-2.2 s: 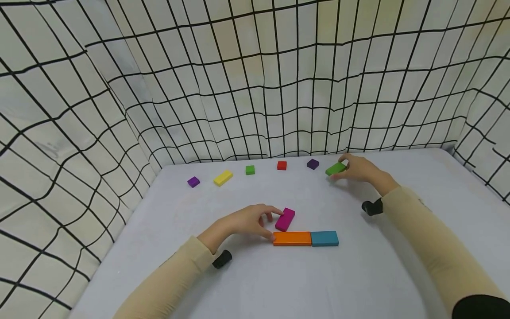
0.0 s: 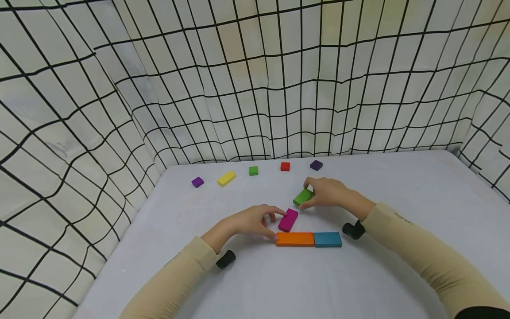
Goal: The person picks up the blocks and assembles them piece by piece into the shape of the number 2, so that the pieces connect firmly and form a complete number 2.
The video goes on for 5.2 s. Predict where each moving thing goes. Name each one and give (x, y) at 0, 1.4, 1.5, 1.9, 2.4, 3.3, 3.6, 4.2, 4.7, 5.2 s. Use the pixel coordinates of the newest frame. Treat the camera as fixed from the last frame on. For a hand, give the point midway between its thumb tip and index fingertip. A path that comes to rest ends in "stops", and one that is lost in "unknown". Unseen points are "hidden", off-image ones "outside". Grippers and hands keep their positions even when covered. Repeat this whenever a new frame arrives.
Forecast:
right hand: (292, 199) (293, 200) (293, 200) (290, 201) (289, 202) (291, 201) (296, 200) (308, 180) (312, 165) (313, 165)

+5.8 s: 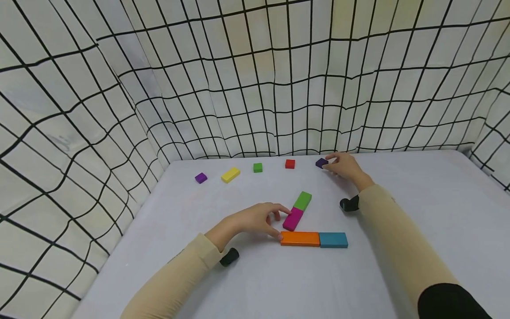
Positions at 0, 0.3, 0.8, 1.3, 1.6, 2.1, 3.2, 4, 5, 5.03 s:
small dark purple block: (321, 163) (322, 163) (322, 163) (324, 161) (327, 162) (326, 168) (315, 181) (310, 185) stops
right hand: (315, 163) (313, 163) (314, 164) (316, 163) (319, 163) (318, 170) (307, 182) (301, 186) stops

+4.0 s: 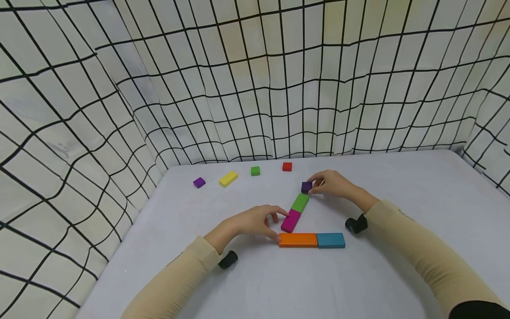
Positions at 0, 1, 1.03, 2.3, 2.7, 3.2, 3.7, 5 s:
left hand: (275, 226) (275, 226) (275, 226) (274, 227) (273, 223) (267, 187) (268, 165) (278, 166)
right hand: (298, 188) (297, 190) (297, 190) (299, 188) (296, 204) (294, 220) stops

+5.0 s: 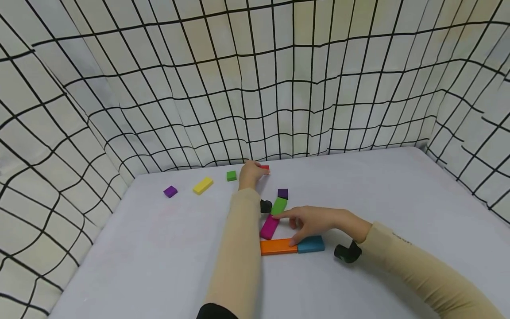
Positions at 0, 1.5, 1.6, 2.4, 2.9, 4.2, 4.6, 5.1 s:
small red block: (265, 168) (266, 173) (266, 173) (276, 179) (281, 182) stops
left hand: (255, 169) (255, 174) (255, 175) (265, 181) (269, 183) (271, 183) (270, 183) (265, 175)

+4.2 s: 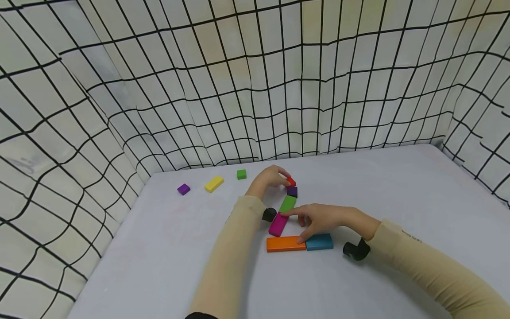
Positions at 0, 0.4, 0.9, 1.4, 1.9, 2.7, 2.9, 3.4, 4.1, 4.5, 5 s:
small green square block: (241, 175) (241, 175) (241, 175) (241, 175) (241, 175) (241, 175) (241, 175) (242, 174) (249, 177) (254, 177) (261, 178)
left hand: (280, 181) (279, 182) (274, 173) (253, 167) (235, 170) (229, 171) (230, 172) (231, 175) (238, 177) (242, 177) (250, 177)

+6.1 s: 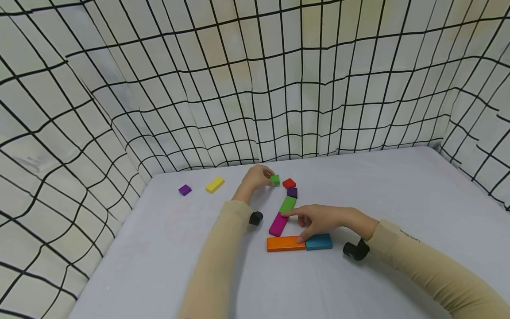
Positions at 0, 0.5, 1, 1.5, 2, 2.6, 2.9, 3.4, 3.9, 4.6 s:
left hand: (263, 180) (266, 178) (266, 180) (267, 180) (268, 181) (267, 180) (265, 178) (255, 173) (245, 169) (212, 176)

